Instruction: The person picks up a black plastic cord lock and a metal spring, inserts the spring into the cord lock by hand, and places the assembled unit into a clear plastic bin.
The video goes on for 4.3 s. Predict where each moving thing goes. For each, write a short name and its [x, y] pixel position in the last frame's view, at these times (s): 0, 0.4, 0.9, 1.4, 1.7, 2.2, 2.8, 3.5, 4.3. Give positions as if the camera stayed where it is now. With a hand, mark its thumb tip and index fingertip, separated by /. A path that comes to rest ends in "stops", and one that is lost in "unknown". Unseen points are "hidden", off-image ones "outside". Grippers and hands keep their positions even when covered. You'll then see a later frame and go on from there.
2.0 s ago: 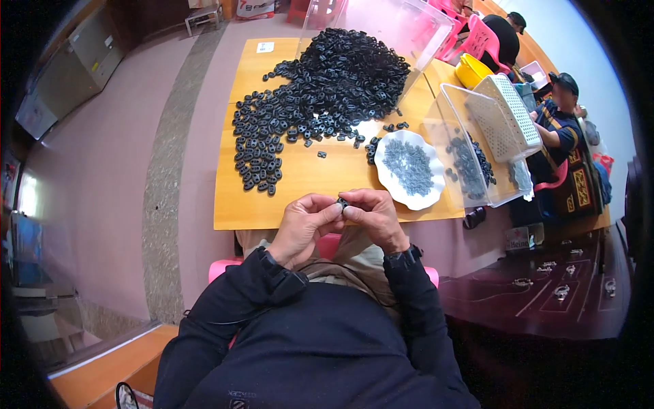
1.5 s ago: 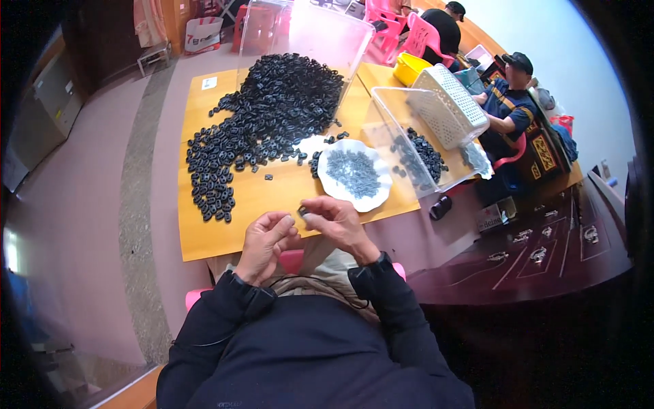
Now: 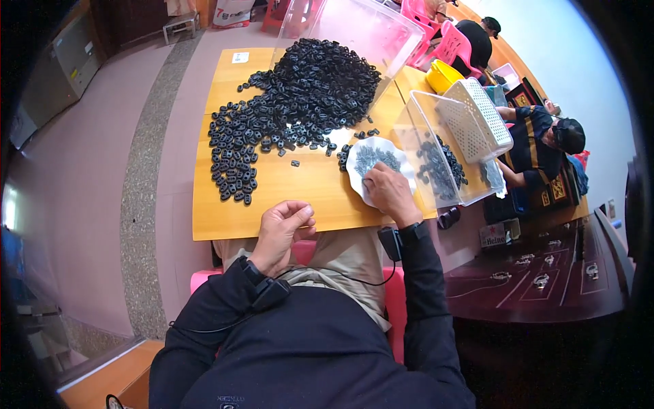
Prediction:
left hand: [308, 210]/[310, 209] [309, 210]/[310, 209] [297, 184]/[296, 180] [295, 165]/[289, 158] [293, 165]/[286, 164] [295, 174]/[290, 173] [325, 208]/[331, 202] [318, 204]/[325, 205] [322, 209]/[324, 205]
right hand: [370, 179]/[372, 182] [369, 181]/[375, 183] [373, 179]/[378, 180] [374, 181]/[377, 179] [375, 177]/[375, 171] [370, 180]/[368, 177] [333, 201]/[333, 200] [328, 207]/[327, 203] [331, 200]/[329, 200]

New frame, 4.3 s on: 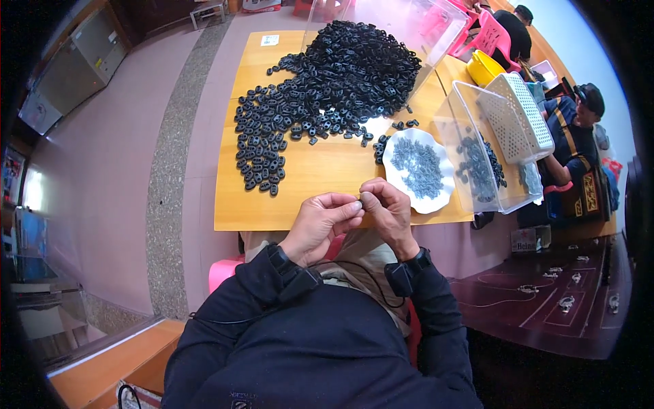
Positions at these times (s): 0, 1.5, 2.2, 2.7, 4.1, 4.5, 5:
black cord lock plunger: hidden [352, 196] [353, 196] [352, 196] [350, 194] [350, 193] [329, 182]
small metal spring: hidden hidden hidden [356, 197] [355, 195] [354, 194] [334, 182]
right hand: [363, 195]/[361, 195] [362, 198]/[359, 196] [362, 197]/[359, 196] [361, 198]/[358, 197] [364, 195]/[357, 193] [363, 196]/[356, 192] [351, 167]/[349, 166]

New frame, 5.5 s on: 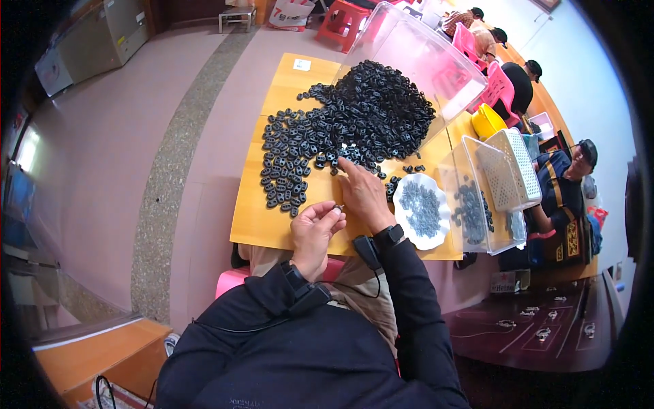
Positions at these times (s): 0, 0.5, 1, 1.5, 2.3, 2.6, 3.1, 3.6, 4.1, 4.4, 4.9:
black cord lock plunger: [338, 207] [338, 207] [339, 207] [339, 208] [348, 215] [348, 214] [347, 214] [344, 212] [345, 211] [348, 215] [352, 219]
black cord lock housing: hidden hidden [350, 177] [365, 209] [358, 218] [356, 217] [355, 224] [351, 227] [360, 226] [361, 223] [363, 221]
left hand: [336, 210]/[333, 204] [336, 210]/[333, 205] [336, 210]/[334, 205] [336, 211]/[334, 205] [343, 218]/[343, 212] [344, 218]/[344, 212] [343, 218]/[342, 212] [340, 217]/[339, 210] [341, 216]/[339, 210] [344, 218]/[343, 213] [347, 221]/[347, 216]
right hand: [346, 180]/[345, 163] [344, 182]/[345, 172] [352, 183]/[351, 176] [368, 213]/[364, 201] [359, 224]/[356, 211] [356, 224]/[355, 211] [357, 227]/[358, 222] [357, 229]/[355, 223] [360, 231]/[357, 218] [361, 230]/[359, 216] [365, 227]/[363, 213]

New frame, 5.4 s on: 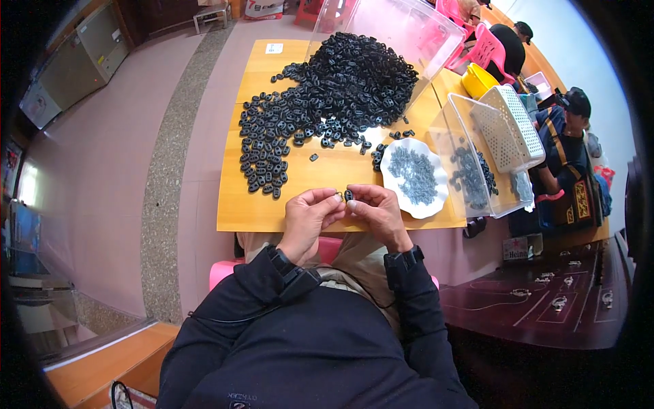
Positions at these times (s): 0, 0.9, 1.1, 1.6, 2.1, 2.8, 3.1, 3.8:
left hand: [335, 198]/[336, 194] [340, 200]/[341, 197] [342, 203]/[343, 199] [347, 209]/[346, 206] [345, 202]/[347, 206] [347, 203]/[350, 204] [349, 205]/[351, 205] [343, 198]/[346, 197]
right hand: [352, 204]/[348, 189] [353, 205]/[348, 191] [353, 206]/[348, 192] [356, 213]/[351, 201] [367, 207]/[364, 193] [415, 168]/[416, 160] [373, 161]/[373, 156] [363, 170]/[364, 169]

